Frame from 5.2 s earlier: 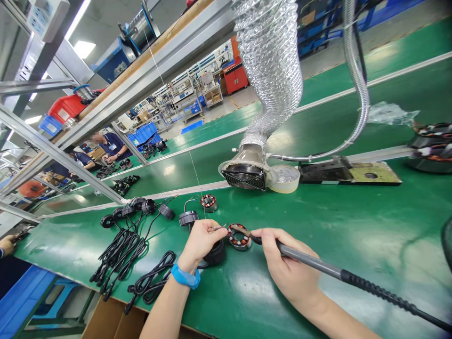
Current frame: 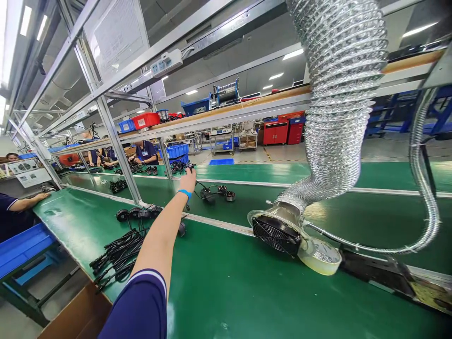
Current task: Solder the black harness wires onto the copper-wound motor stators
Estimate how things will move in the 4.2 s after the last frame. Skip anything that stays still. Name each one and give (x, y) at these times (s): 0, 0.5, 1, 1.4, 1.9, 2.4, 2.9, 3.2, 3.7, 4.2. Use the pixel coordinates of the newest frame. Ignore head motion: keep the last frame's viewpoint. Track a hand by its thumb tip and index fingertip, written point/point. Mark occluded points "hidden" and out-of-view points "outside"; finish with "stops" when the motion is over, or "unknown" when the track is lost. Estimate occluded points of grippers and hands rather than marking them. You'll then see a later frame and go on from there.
soldering iron: hidden hidden hidden (269, 284) (277, 288) (284, 290) (279, 295) (278, 294) (281, 296) (277, 292)
copper-wound stator: hidden hidden hidden (245, 280) (251, 282) (253, 282) (252, 279) stops
thin solder wire: hidden (246, 182) (232, 194) (225, 195) (230, 187) (226, 195) (234, 196) (232, 195) (235, 194) (222, 190)
left hand: (198, 185)/(197, 176) (236, 263)/(236, 272) (245, 271)/(240, 279) (247, 285)/(236, 292) (245, 288)/(241, 294) (243, 280)/(243, 291) (244, 290)/(238, 295) (244, 266)/(241, 279) (250, 289)/(247, 300) (236, 277)/(238, 288)

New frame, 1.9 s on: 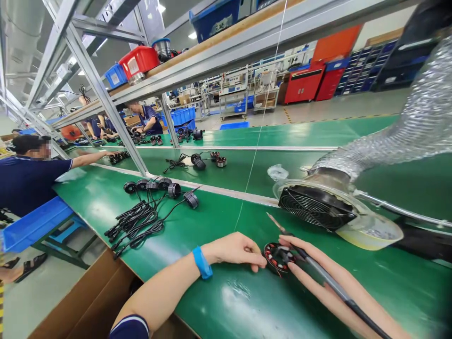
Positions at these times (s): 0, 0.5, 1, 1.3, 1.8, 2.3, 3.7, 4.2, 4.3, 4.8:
soldering iron: (314, 266) (325, 271) (316, 274) (315, 273) (318, 275) (311, 269) (335, 283) (332, 285) (334, 285) (326, 285)
copper-wound stator: (278, 257) (283, 259) (280, 255) (281, 255) (282, 253) (279, 253) (293, 257) (302, 259) (305, 263) (297, 257)
black cable harness with round cap: (191, 200) (191, 200) (191, 200) (191, 200) (191, 200) (191, 200) (241, 275) (244, 283) (244, 284) (244, 294)
thin solder wire: (256, 151) (251, 161) (261, 162) (259, 161) (264, 160) (245, 155) (249, 170) (259, 168) (257, 168) (261, 170)
left hand: (272, 264)/(265, 268) (271, 258)/(268, 266) (273, 268)/(261, 270) (273, 244)/(266, 254) (280, 268)/(273, 276) (263, 255)/(262, 263) (278, 264)/(267, 263) (286, 263)/(271, 266) (292, 270)/(271, 272) (304, 291)/(279, 286)
right hand: (287, 259)/(281, 238) (289, 264)/(282, 235) (282, 260)/(280, 237) (281, 261)/(278, 238) (282, 258)/(281, 238) (279, 257)/(281, 238) (295, 260)/(301, 241) (294, 264)/(301, 245) (291, 267)/(301, 246) (290, 265)/(291, 248)

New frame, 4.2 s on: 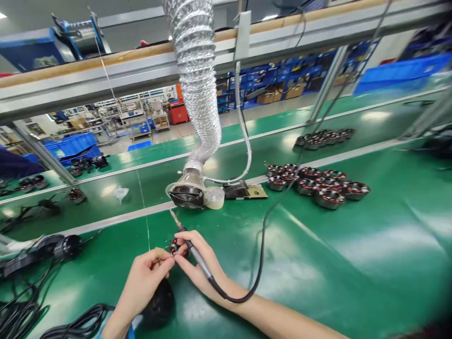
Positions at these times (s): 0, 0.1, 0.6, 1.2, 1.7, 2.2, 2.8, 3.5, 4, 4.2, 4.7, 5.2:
soldering iron: (196, 254) (196, 254) (193, 257) (195, 250) (194, 250) (191, 252) (205, 246) (201, 251) (205, 247) (205, 248) (202, 246) (179, 249)
copper-wound stator: (179, 248) (181, 250) (177, 249) (173, 249) (173, 248) (173, 249) (174, 252) (174, 252) (174, 252) (174, 252) (174, 252) (169, 255)
black cable harness with round cap: (158, 303) (158, 305) (157, 317) (153, 319) (152, 309) (152, 306) (150, 286) stops
thin solder wire: (141, 188) (138, 190) (141, 190) (140, 189) (138, 187) (137, 188) (133, 181) (135, 182) (135, 183) (135, 183) (135, 183) (140, 181)
left hand: (175, 258)/(172, 267) (178, 261)/(172, 273) (187, 272)/(176, 282) (181, 273)/(176, 278) (174, 263)/(170, 268) (173, 260)/(169, 265) (162, 246)/(158, 250) (163, 246)/(160, 250) (163, 245)/(159, 249) (163, 245)/(159, 249) (163, 245)/(159, 249) (164, 247)/(162, 252)
right hand: (178, 255)/(175, 238) (176, 260)/(174, 239) (176, 258)/(171, 245) (176, 253)/(174, 237) (172, 256)/(174, 238) (177, 253)/(171, 241) (184, 242)/(180, 246) (181, 248)/(177, 251) (184, 245)/(180, 247) (184, 245)/(180, 248) (180, 242)/(176, 244) (166, 244)/(157, 235)

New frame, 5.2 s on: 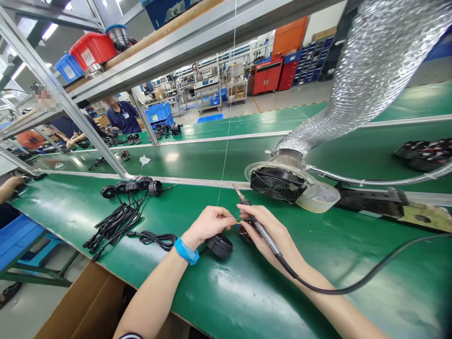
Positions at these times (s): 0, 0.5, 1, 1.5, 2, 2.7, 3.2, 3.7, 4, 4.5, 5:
soldering iron: (263, 232) (259, 232) (277, 239) (296, 255) (297, 253) (306, 254) (297, 250) (258, 237) (258, 238) (261, 243) (266, 240)
right hand: (246, 221)/(236, 208) (242, 220)/(233, 210) (255, 223)/(249, 216) (267, 234)/(258, 239) (269, 233)/(259, 237) (272, 231)/(261, 233) (266, 228)/(257, 227) (243, 225)/(236, 210) (245, 227)/(235, 214) (247, 234)/(239, 219) (248, 230)/(245, 215)

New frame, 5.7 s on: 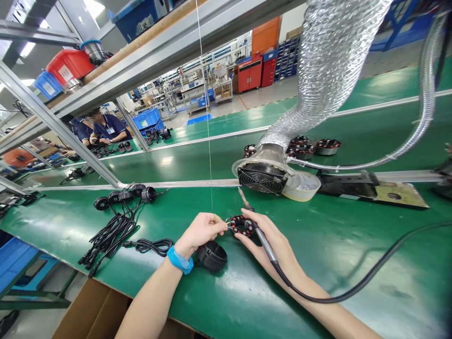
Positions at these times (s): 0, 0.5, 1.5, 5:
soldering iron: (261, 236) (294, 260) (299, 254) hidden
left hand: (231, 226)/(224, 231) (230, 225)/(223, 231) (229, 225)/(225, 230) (390, 322)/outside
right hand: (241, 230)/(242, 212) (264, 237)/(253, 242) (270, 231)/(258, 235) unknown

